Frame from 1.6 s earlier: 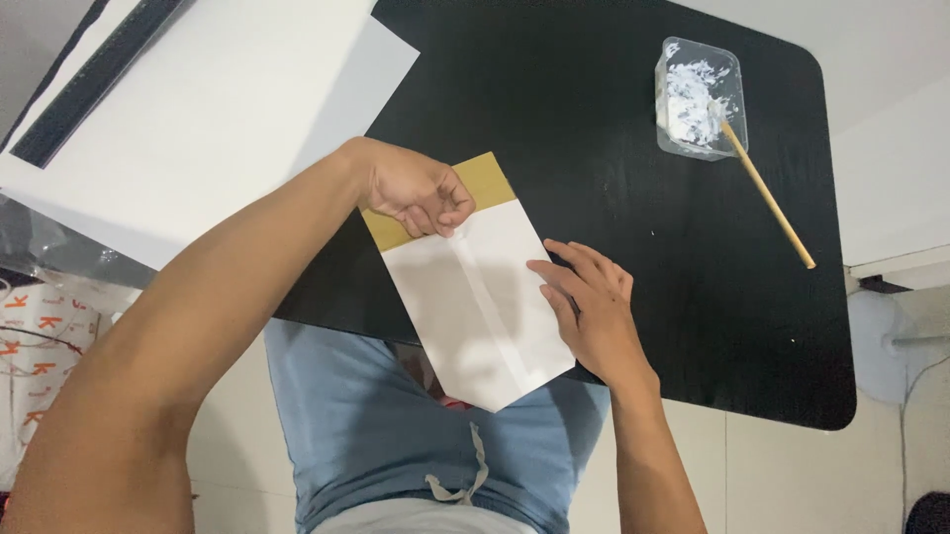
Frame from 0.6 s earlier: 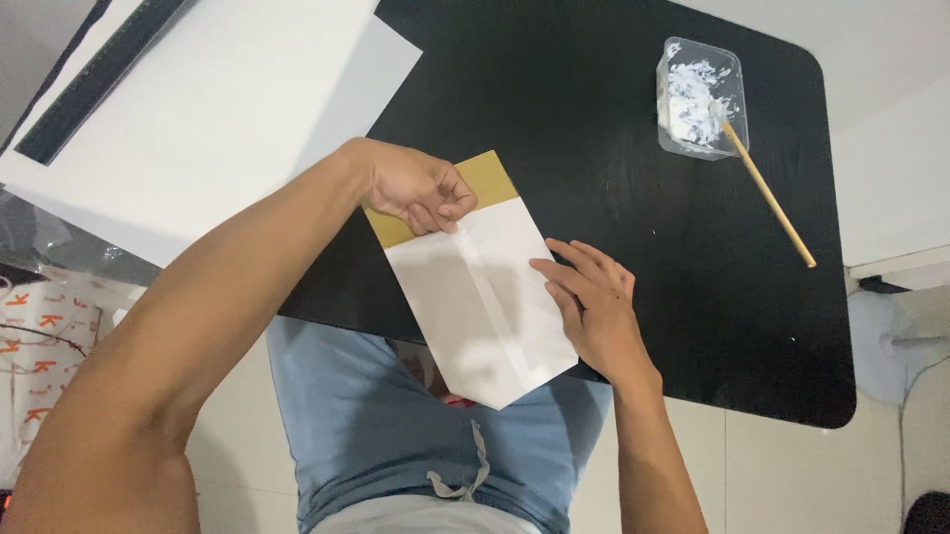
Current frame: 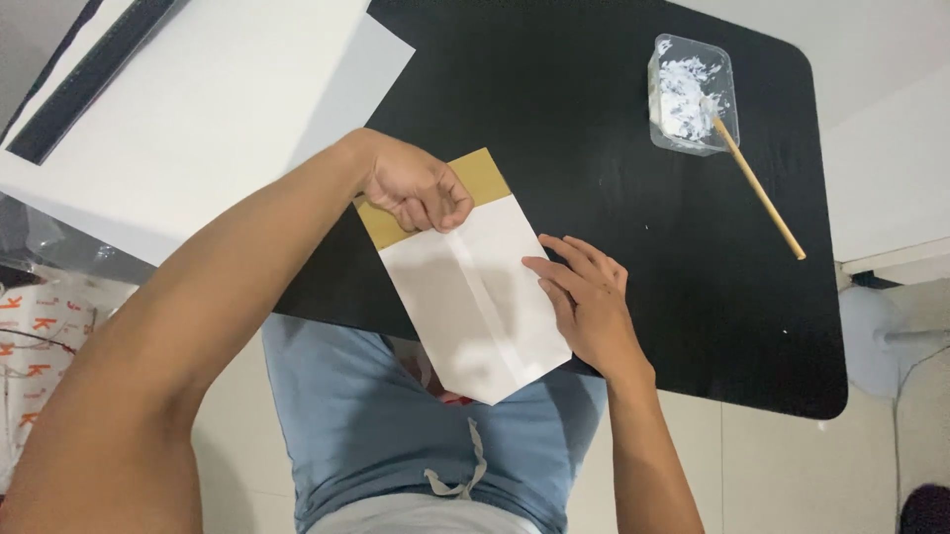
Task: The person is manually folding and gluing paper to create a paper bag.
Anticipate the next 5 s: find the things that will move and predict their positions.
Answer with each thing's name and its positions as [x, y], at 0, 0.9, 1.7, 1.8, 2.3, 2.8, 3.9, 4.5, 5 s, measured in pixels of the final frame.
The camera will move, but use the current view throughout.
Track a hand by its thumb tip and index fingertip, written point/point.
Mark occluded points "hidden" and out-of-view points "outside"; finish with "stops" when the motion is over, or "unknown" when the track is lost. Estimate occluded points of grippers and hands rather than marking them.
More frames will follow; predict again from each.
white folded paper bag: [473, 298] [482, 265] [510, 210] [501, 214] [479, 229] [469, 228] [495, 274] stops
yellow cardboard template: [472, 181] [468, 153] [436, 66] [433, 69] [415, 66] [400, 58] [472, 158] [485, 158] [488, 157]
left hand: [448, 229]/[446, 224] [472, 171]/[429, 159] [426, 38]/[380, 87] [424, 28]/[373, 87] outside/[349, 76] outside/[313, 72] [473, 206]/[465, 201] [459, 183]/[466, 185] [454, 186]/[466, 190]
right hand: [546, 281]/[523, 264] [560, 291]/[569, 255] [575, 304]/[575, 309] [564, 312]/[562, 316] [538, 342]/[534, 322] [532, 349]/[529, 323] [532, 298]/[557, 248] stops

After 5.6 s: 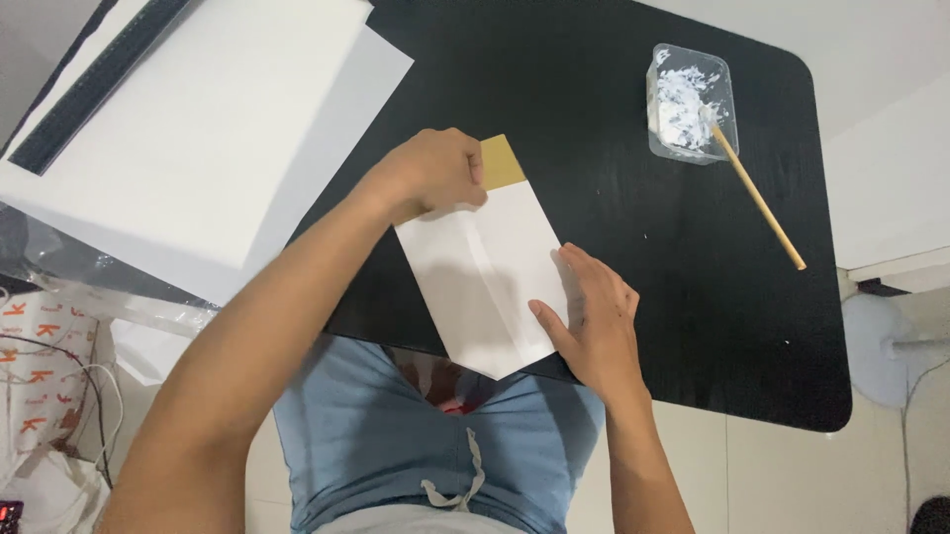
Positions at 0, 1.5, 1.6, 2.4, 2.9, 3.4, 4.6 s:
white folded paper bag: [482, 279] [503, 294] [509, 294] [517, 296] [515, 275] [520, 279] [513, 266]
yellow cardboard template: [493, 163] [414, 245] [413, 251] [415, 267] [409, 255] [407, 269] [403, 251]
left hand: [470, 194]/[470, 190] [485, 234]/[483, 244] [482, 246]/[492, 246] [481, 253]/[495, 257] [479, 237]/[492, 240] [487, 237]/[490, 240] [485, 215]/[483, 221]
right hand: [531, 304]/[561, 252] [558, 270]/[558, 235] [559, 260]/[556, 227] [577, 240]/[557, 213] [565, 218]/[542, 194] stops

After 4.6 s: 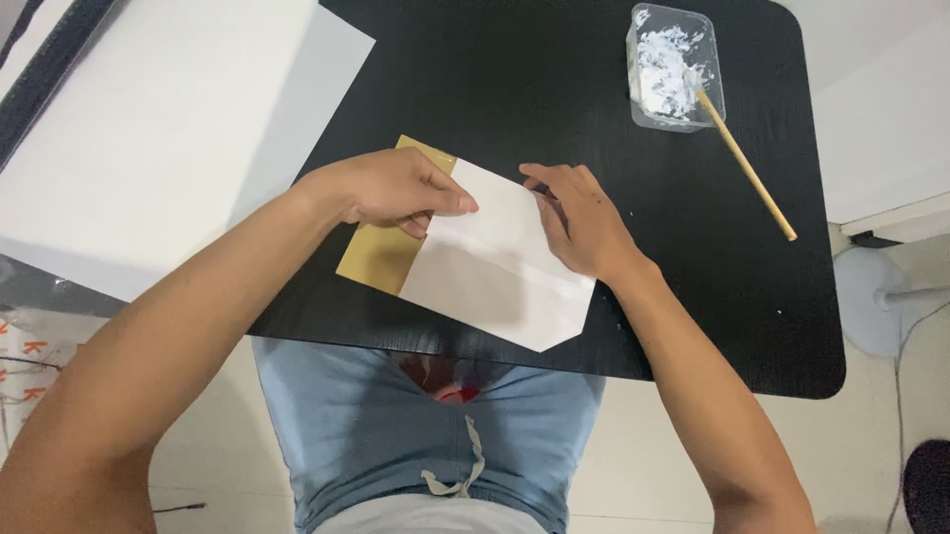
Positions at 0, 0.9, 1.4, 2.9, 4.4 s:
white folded paper bag: [497, 257] [495, 250] [502, 262] [539, 289] [455, 250]
yellow cardboard template: [383, 249] [388, 237] [386, 254] [418, 311] [338, 251]
left hand: [464, 207]/[464, 211] [454, 184]/[462, 190] [461, 207]/[466, 227] [493, 224]/[493, 270] [415, 189]/[418, 173]
right hand: [550, 201]/[525, 175] [542, 200]/[530, 168] [540, 205]/[529, 169] [566, 182]/[546, 156] [508, 227]/[502, 188]

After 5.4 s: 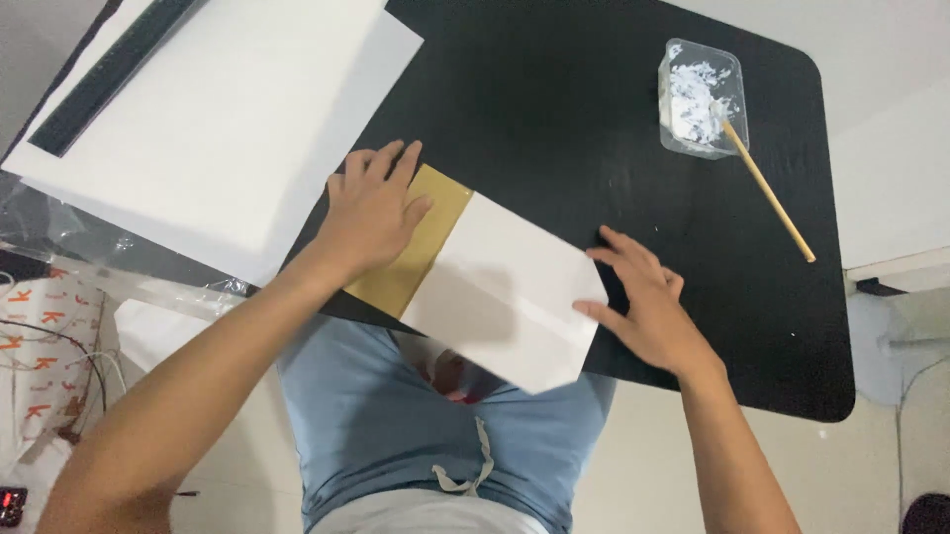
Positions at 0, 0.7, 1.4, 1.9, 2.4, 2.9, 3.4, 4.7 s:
white folded paper bag: [506, 292] [513, 355] [473, 283] [701, 303] [614, 231] [535, 166] [537, 114] outside
yellow cardboard template: [413, 249] [443, 263] [405, 156] [425, 182] [585, 282] stops
black ruler: [134, 52] [134, 52] [134, 52] [134, 52] [134, 52] [134, 52] [205, 22] outside
left hand: [426, 199]/[418, 155] [460, 237]/[474, 193] [380, 68]/[370, 95] [347, 24]/[333, 44] [555, 201]/[552, 183] [446, 165]/[448, 126] [229, 62]/[211, 17] [175, 51]/[158, 19]
right hand: [577, 306]/[588, 256] [591, 405]/[578, 392] [539, 373]/[542, 372] [757, 402]/[766, 370] [699, 293]/[705, 278] [628, 222]/[634, 214] [630, 132]/[653, 102] outside

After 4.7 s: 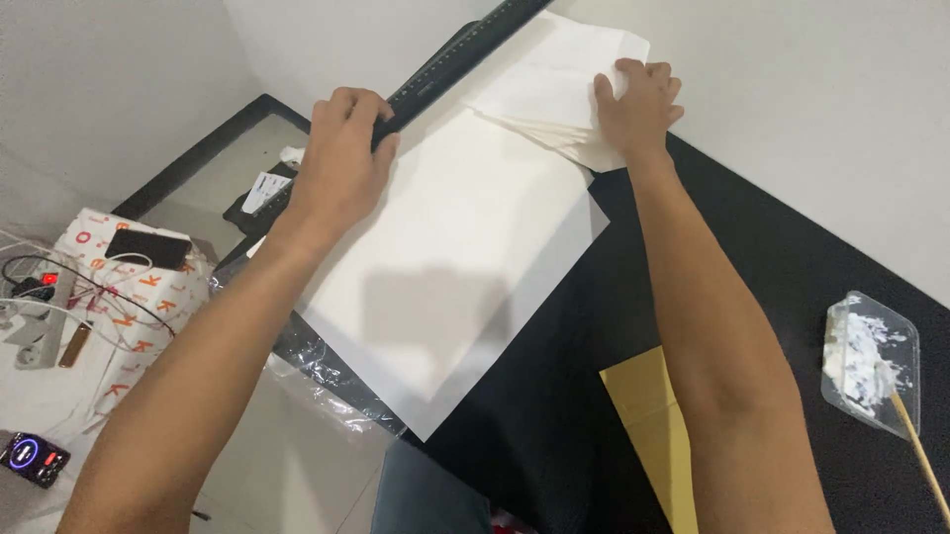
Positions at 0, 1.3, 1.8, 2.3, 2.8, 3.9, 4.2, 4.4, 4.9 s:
yellow cardboard template: [656, 438] [656, 438] [656, 438] [648, 407] [622, 380] [658, 426] [647, 432] [654, 429] [657, 475]
black ruler: [416, 96] [422, 130] [433, 156] stops
white paper sheet: [442, 252] [442, 252] [442, 252] [442, 252] [438, 254] outside outside outside [666, 493]
left hand: [388, 145]/[388, 117] [394, 166]/[397, 144] [495, 272]/[499, 254] [604, 433]/[600, 386] [474, 321]/[491, 270] outside [749, 513]/[786, 528] [866, 533]/outside [522, 372]/[521, 372]
right hand: [601, 82]/[619, 67] [538, 119]/[575, 66] [649, 330]/[644, 293] [711, 468]/[718, 423] [651, 523]/[671, 445] outside/[708, 483] outside outside outside

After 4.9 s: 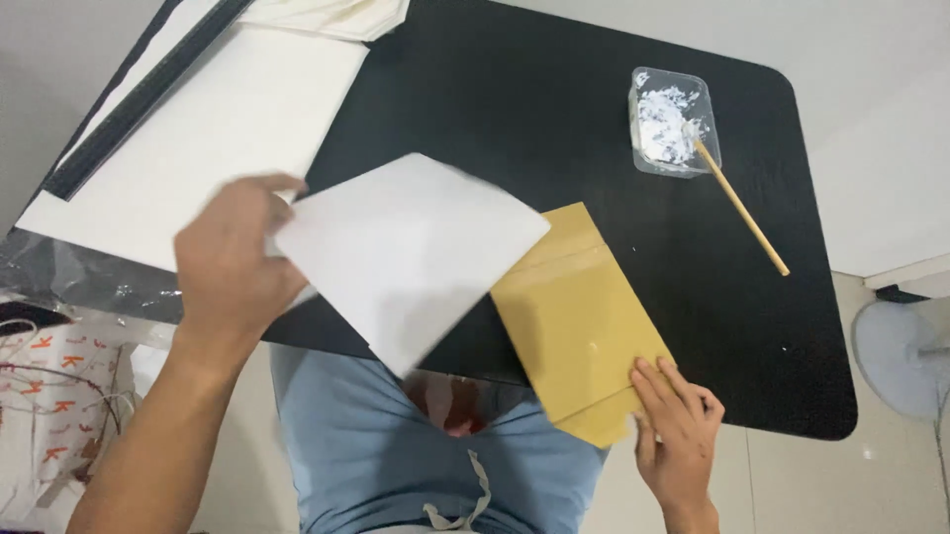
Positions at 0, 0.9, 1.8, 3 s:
yellow cardboard template: [579, 323] [842, 244] [660, 254] [508, 247]
white paper sheet: [413, 252] [529, 179] [592, 377] [434, 250]
left hand: [310, 225]/[288, 216] [392, 248]/[382, 227] [489, 388]/[496, 332] [413, 396]/[394, 310]
right hand: [635, 406]/[633, 374] [909, 442]/[881, 409] [730, 373]/[719, 363] [588, 331]/[577, 306]

